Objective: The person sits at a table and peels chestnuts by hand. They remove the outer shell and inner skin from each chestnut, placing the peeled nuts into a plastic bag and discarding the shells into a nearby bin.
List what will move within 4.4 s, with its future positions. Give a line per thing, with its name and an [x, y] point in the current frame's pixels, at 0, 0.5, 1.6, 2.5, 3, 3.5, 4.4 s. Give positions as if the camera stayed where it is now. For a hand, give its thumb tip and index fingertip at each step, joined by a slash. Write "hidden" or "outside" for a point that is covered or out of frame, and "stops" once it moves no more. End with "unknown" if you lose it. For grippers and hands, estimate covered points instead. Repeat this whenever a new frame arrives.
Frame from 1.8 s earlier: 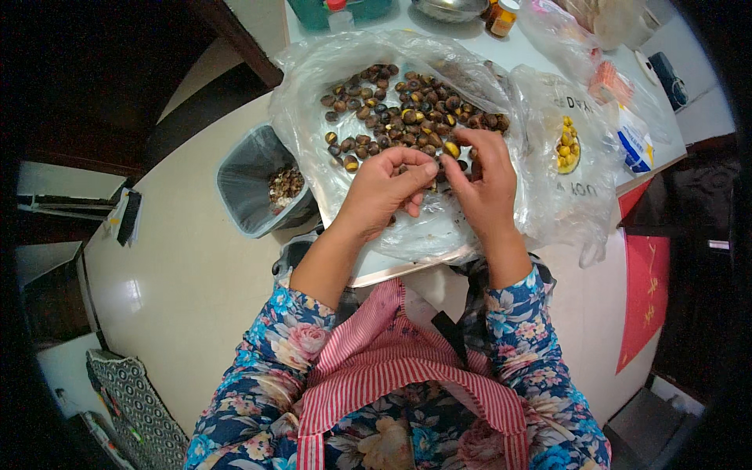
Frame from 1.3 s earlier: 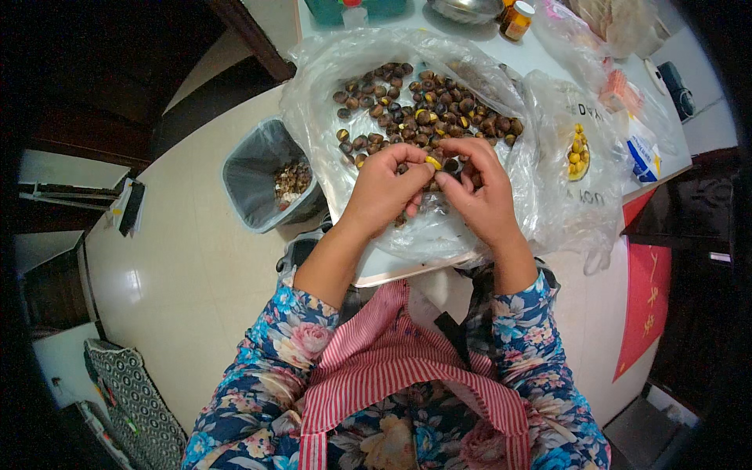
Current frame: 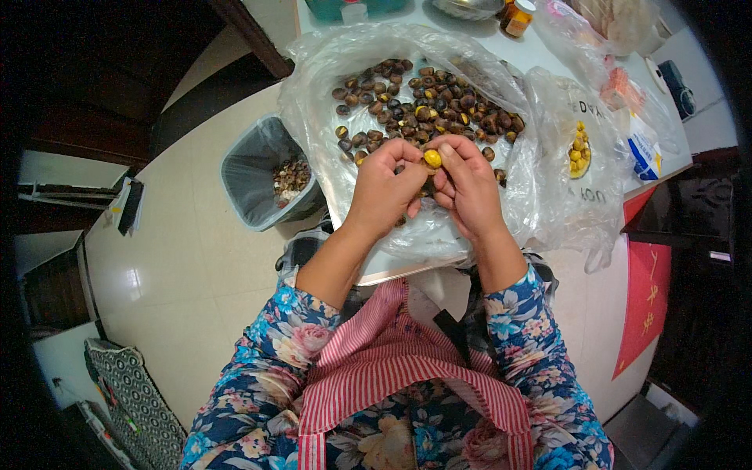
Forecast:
handful of chestnut shell pieces: hidden hidden hidden [423, 167] [406, 151] [398, 163] [402, 173]
left hand: [426, 167]/[422, 166] [420, 169]/[421, 165] [416, 157]/[411, 162] [423, 160]/[418, 166] [393, 149]/[399, 149] [399, 143]/[413, 138] [411, 154]/[421, 149]
right hand: [446, 147]/[431, 145] [437, 157]/[427, 149] [428, 157]/[418, 150] [450, 142]/[425, 149] [557, 128]/[542, 121] [607, 146]/[606, 135] [484, 143]/[487, 128]

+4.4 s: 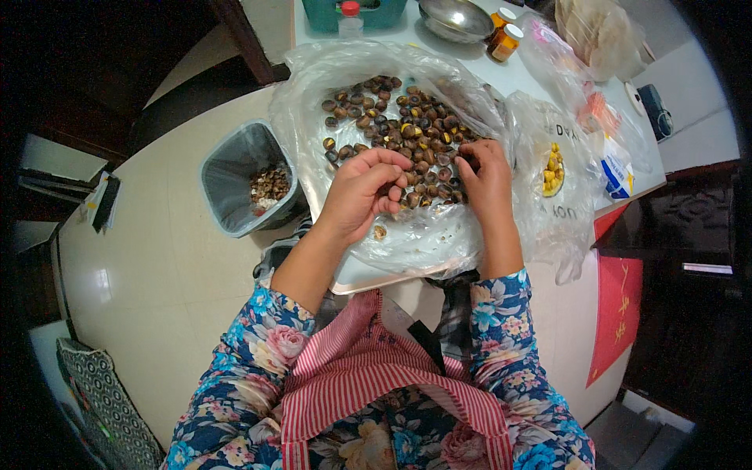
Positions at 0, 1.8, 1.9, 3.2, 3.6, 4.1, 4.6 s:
chestnut with pale mottled kernel: [468, 161] [414, 171] [413, 172] [460, 159] [479, 226] hidden hidden
left hand: [396, 169]/[405, 165] [407, 176]/[405, 170] [406, 177]/[403, 171] [400, 153]/[403, 164] [398, 155]/[400, 165] [387, 148]/[392, 159] [385, 150]/[389, 160]
right hand: [463, 161]/[467, 147] [419, 180]/[417, 162] [416, 181]/[415, 163] [469, 158]/[465, 149] [496, 233]/[486, 208] [563, 434]/[557, 442] [555, 441]/[562, 445]

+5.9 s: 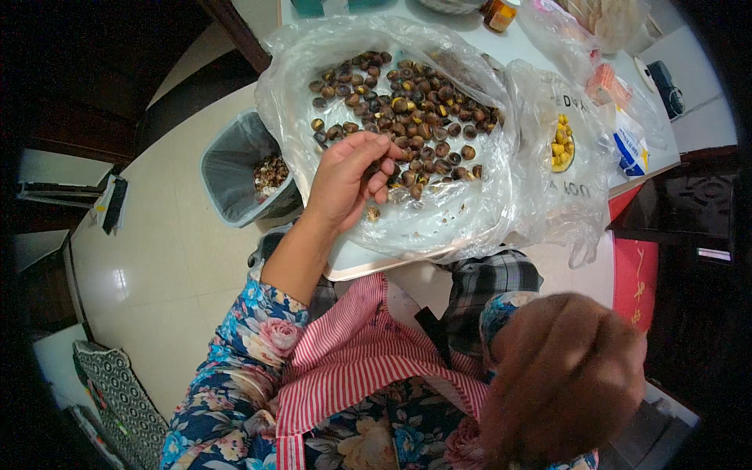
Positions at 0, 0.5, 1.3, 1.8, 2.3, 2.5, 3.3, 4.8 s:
brown chestnut: hidden hidden [363, 182] [360, 175] [416, 135] [424, 129] [410, 120] hidden
left hand: [379, 136]/[393, 151] [343, 129]/[361, 141] [279, 145]/[280, 137] [359, 190]/[356, 169] [408, 145]/[410, 124] [418, 142]/[417, 120] [408, 131]/[407, 127] [325, 153]/[319, 144]
right hand: [517, 423]/[543, 428] [432, 177]/[437, 161] [434, 156]/[424, 145] [435, 142]/[424, 134] [424, 143]/[413, 135] [429, 143]/[429, 123] [419, 140]/[420, 108] [436, 123]/[439, 111]

